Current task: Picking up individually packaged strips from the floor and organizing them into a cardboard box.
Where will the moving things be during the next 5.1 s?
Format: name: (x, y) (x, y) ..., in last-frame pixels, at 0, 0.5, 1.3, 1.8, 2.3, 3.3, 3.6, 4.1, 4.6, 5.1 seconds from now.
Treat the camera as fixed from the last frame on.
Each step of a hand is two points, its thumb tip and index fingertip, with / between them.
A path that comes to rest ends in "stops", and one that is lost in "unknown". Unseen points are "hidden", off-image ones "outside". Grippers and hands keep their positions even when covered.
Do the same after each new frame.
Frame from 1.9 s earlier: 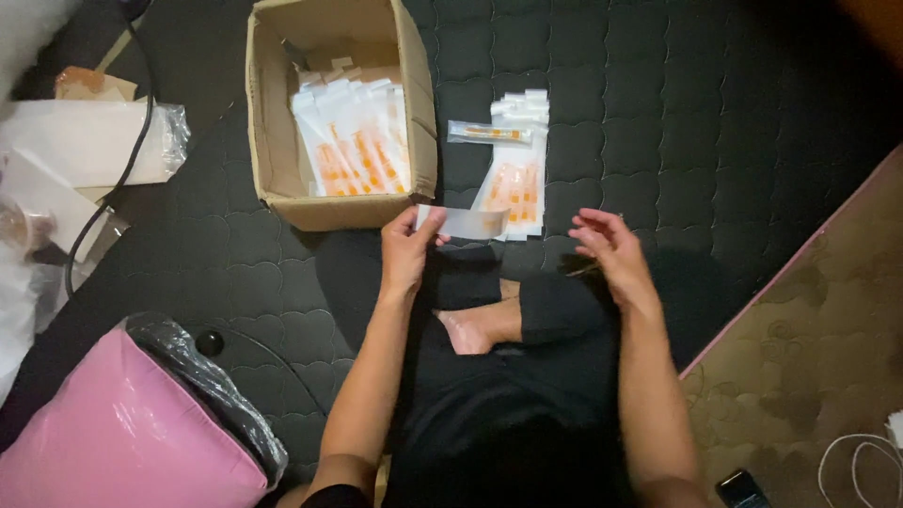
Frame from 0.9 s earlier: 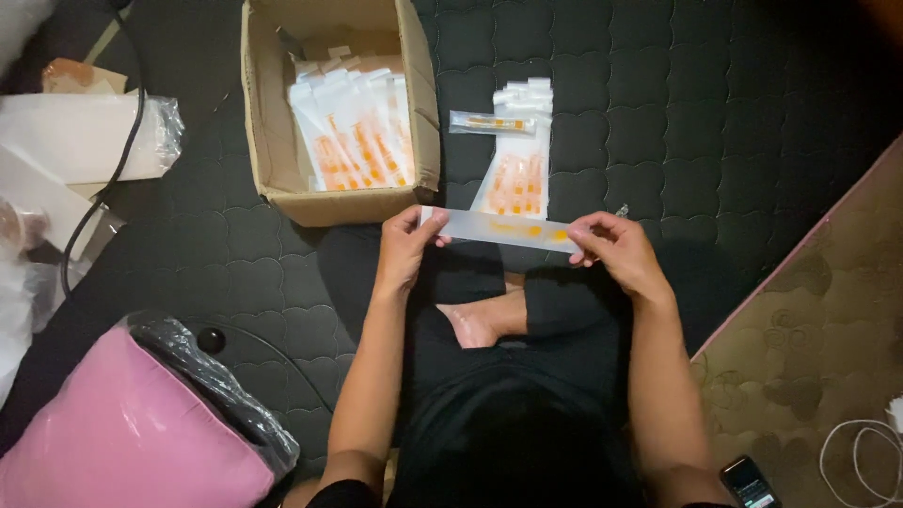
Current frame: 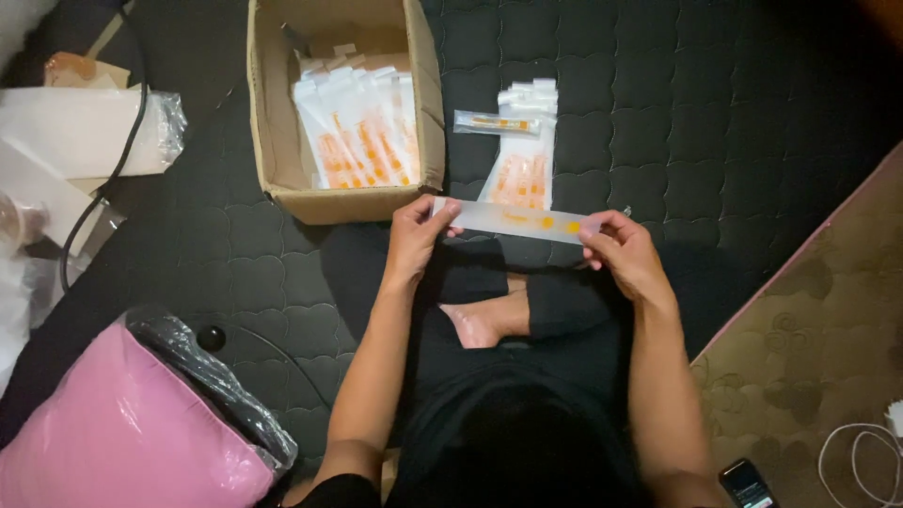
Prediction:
translucent strip sleeve with orange print: (515, 220) (544, 225) (515, 220) (516, 220) (517, 218) (553, 236) (542, 221) (530, 215) stops
left hand: (459, 207)/(458, 205) (509, 248)/(505, 230) (524, 142)/(520, 145) (523, 140)/(521, 142) (525, 141)/(523, 143) (495, 228)/(495, 229) (467, 216)/(467, 216) (453, 211)/(451, 211) (452, 210)/(450, 210) (460, 210)/(460, 209)
right hand: (581, 234)/(582, 223) (542, 202)/(546, 195) (517, 278)/(519, 269) (518, 282)/(519, 275) (518, 281)/(519, 274) (498, 224)/(503, 230) (517, 215)/(526, 217) (591, 211)/(596, 214) (587, 213)/(589, 213) (593, 212)/(597, 212)

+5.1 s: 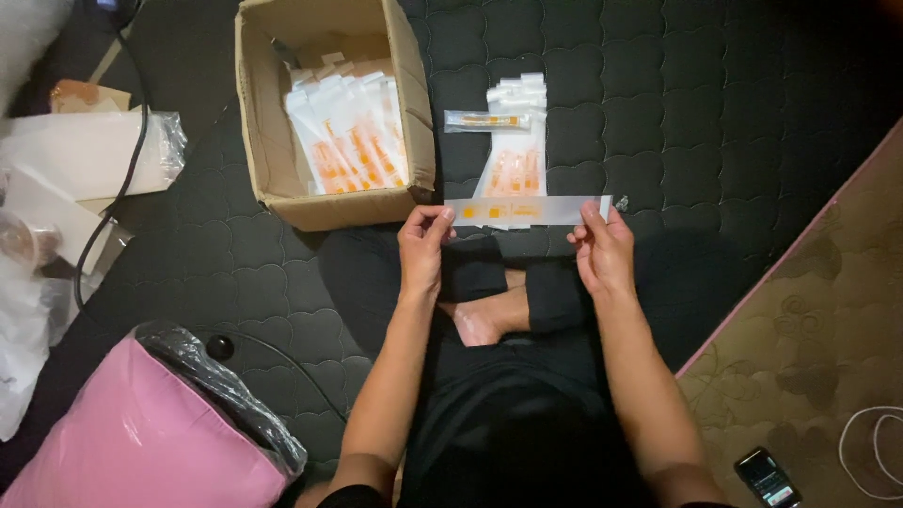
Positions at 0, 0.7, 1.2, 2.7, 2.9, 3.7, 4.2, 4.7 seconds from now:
translucent strip sleeve with orange print: (526, 210) (537, 210) (531, 241) (509, 215) (510, 214) (508, 216) (529, 256) (518, 250)
left hand: (452, 211)/(451, 210) (460, 222)/(459, 222) (507, 227)/(505, 207) (510, 149)/(511, 156) (512, 148)/(513, 156) (512, 150)/(511, 156) (525, 266)/(518, 262) (524, 198)/(525, 197)
right hand: (587, 205)/(591, 205) (587, 204)/(595, 204) (527, 220)/(532, 215) (515, 292)/(512, 283) (517, 290)/(513, 282) (515, 297)/(512, 293) (533, 255)/(531, 251) (534, 223)/(512, 223)

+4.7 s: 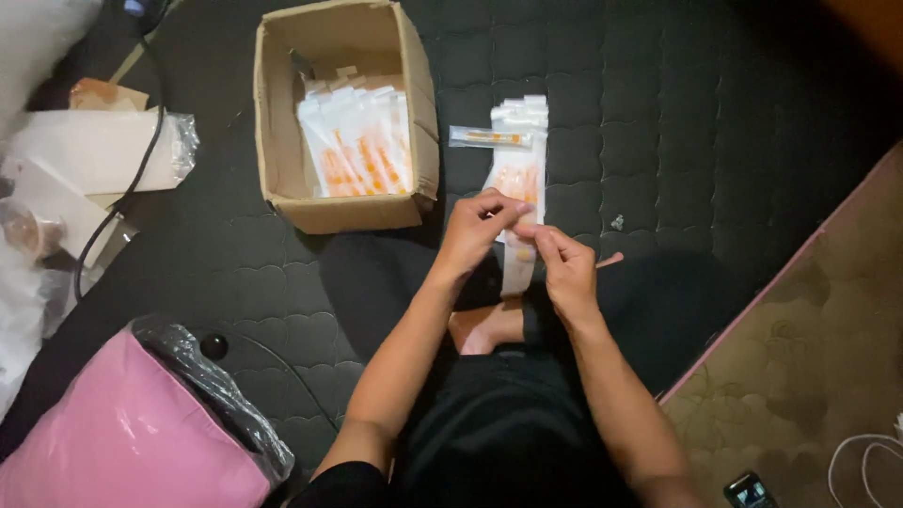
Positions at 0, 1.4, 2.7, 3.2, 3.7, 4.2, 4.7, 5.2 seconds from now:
translucent strip sleeve with orange print: (519, 257) (515, 235) (559, 260) (536, 235) (527, 229) (529, 230) (542, 228) (531, 231)
left hand: (526, 207)/(527, 207) (523, 157)/(522, 157) (500, 253)/(501, 250) (463, 229)/(461, 228) (453, 224)/(452, 222) (455, 225)/(452, 224) (468, 258)/(468, 255) (510, 245)/(510, 228)
right hand: (535, 231)/(514, 230) (529, 293)/(508, 295) (502, 248)/(507, 255) (551, 235)/(556, 238) (579, 230)/(583, 231) (580, 230)/(584, 230) (587, 204)/(592, 199) (531, 211)/(536, 207)

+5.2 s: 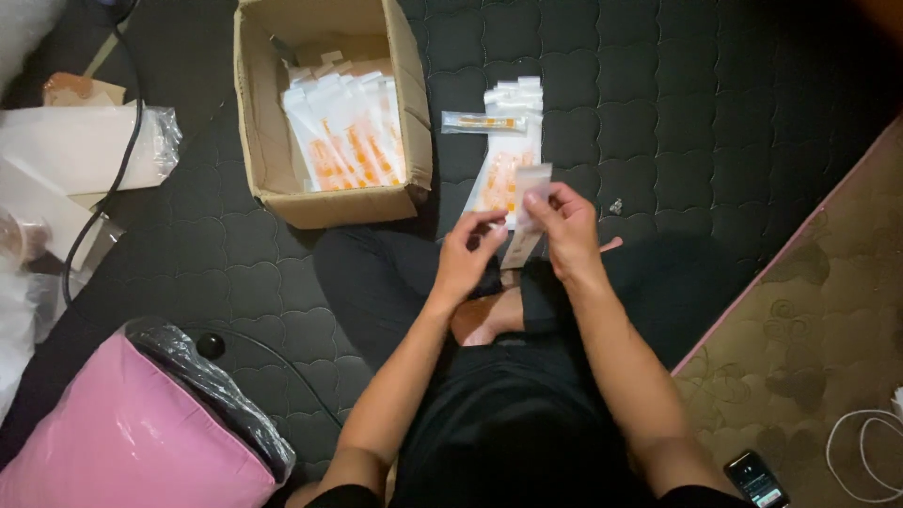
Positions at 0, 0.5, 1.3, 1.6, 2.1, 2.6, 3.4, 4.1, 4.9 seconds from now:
translucent strip sleeve with orange print: (528, 219) (518, 221) (520, 209) (520, 209) (518, 210) (519, 210) (503, 215) (516, 255) (520, 208)
left hand: (507, 233)/(506, 215) (518, 165)/(510, 177) (524, 142)/(517, 156) (523, 142)/(516, 155) (521, 143)/(515, 156) (521, 143)/(515, 158) (516, 183)/(504, 173) (506, 210)/(505, 221) (528, 140)/(519, 154)
right hand: (527, 198)/(532, 193) (511, 237)/(514, 232) (508, 278)/(510, 282) (507, 278)/(509, 282) (509, 277)/(511, 282) (508, 277)/(510, 284) (512, 251)/(536, 213) (490, 231)/(489, 232) (510, 273)/(504, 266)

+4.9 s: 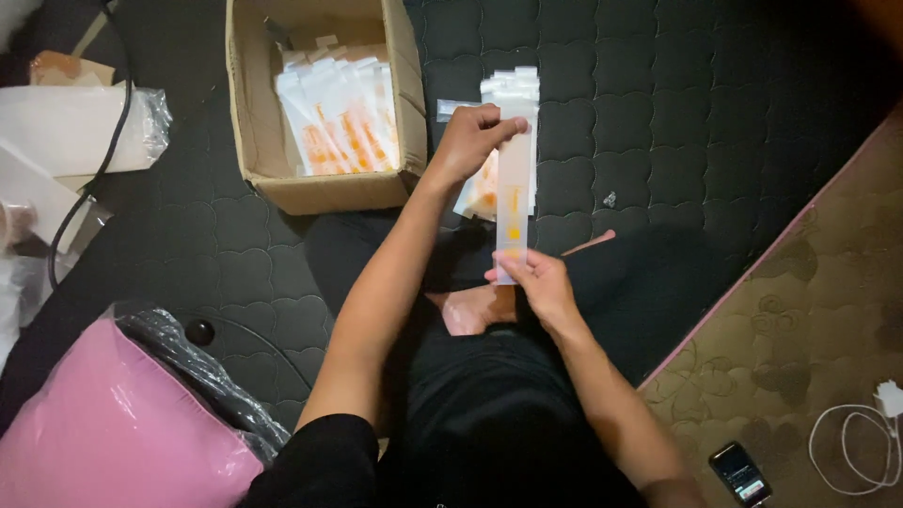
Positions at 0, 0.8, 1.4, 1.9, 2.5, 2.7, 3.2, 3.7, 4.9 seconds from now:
translucent strip sleeve with orange print: (514, 195) (509, 194) (542, 180) (522, 185) (505, 159) (505, 158) (500, 159) hidden hidden
small clear packet with orange-marked contents: (463, 110) (463, 110) (463, 110) (487, 99) (478, 84) (486, 86) (470, 113) stops
left hand: (522, 126)/(513, 140) (523, 130)/(512, 142) (510, 117)/(500, 109) (461, 113)/(456, 111) (471, 113)/(465, 98) (475, 114)/(471, 98) (467, 112)/(470, 113) (395, 49)/(395, 63) (321, 50)/(311, 40)
right hand: (503, 261)/(496, 254) (511, 259)/(510, 247) (536, 180)/(554, 156) (523, 176)/(543, 150) (492, 154)/(495, 124) (491, 155)/(499, 130) (498, 154)/(502, 137) (421, 82)/(416, 61) (332, 68)/(336, 76)

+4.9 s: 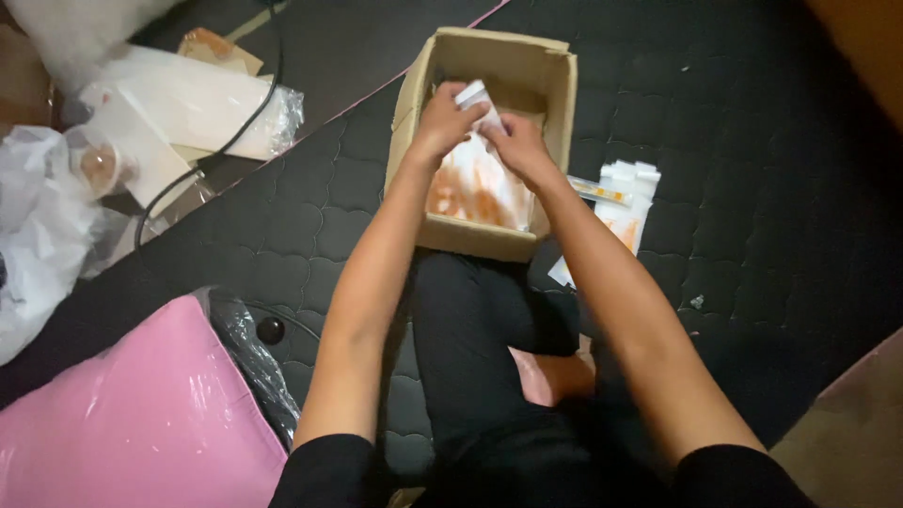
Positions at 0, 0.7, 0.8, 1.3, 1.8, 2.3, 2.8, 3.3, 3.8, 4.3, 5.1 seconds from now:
translucent strip sleeve with orange print: (483, 120) (603, 295) (607, 298) (610, 297) (607, 289) (627, 305) (640, 303) (616, 291) (618, 297) (625, 296) (645, 295)
left hand: (482, 109)/(468, 94) (565, 267)/(559, 267) (564, 268)/(558, 268) (558, 269)/(553, 269) (555, 267)/(549, 266) (554, 322)/(562, 318) (657, 280)/(651, 274) (652, 228)/(648, 227) (647, 233)/(644, 231) (645, 229)/(644, 229) (584, 256)/(583, 251)
right hand: (487, 129)/(484, 135) (606, 296)/(604, 291) (623, 307)/(619, 300) (670, 325)/(668, 311) (666, 309)/(664, 301) (690, 283)/(690, 279) (638, 287)/(641, 283) (591, 348)/(591, 340) (599, 354)/(598, 348) (608, 350)/(606, 347) (686, 325)/(689, 319)

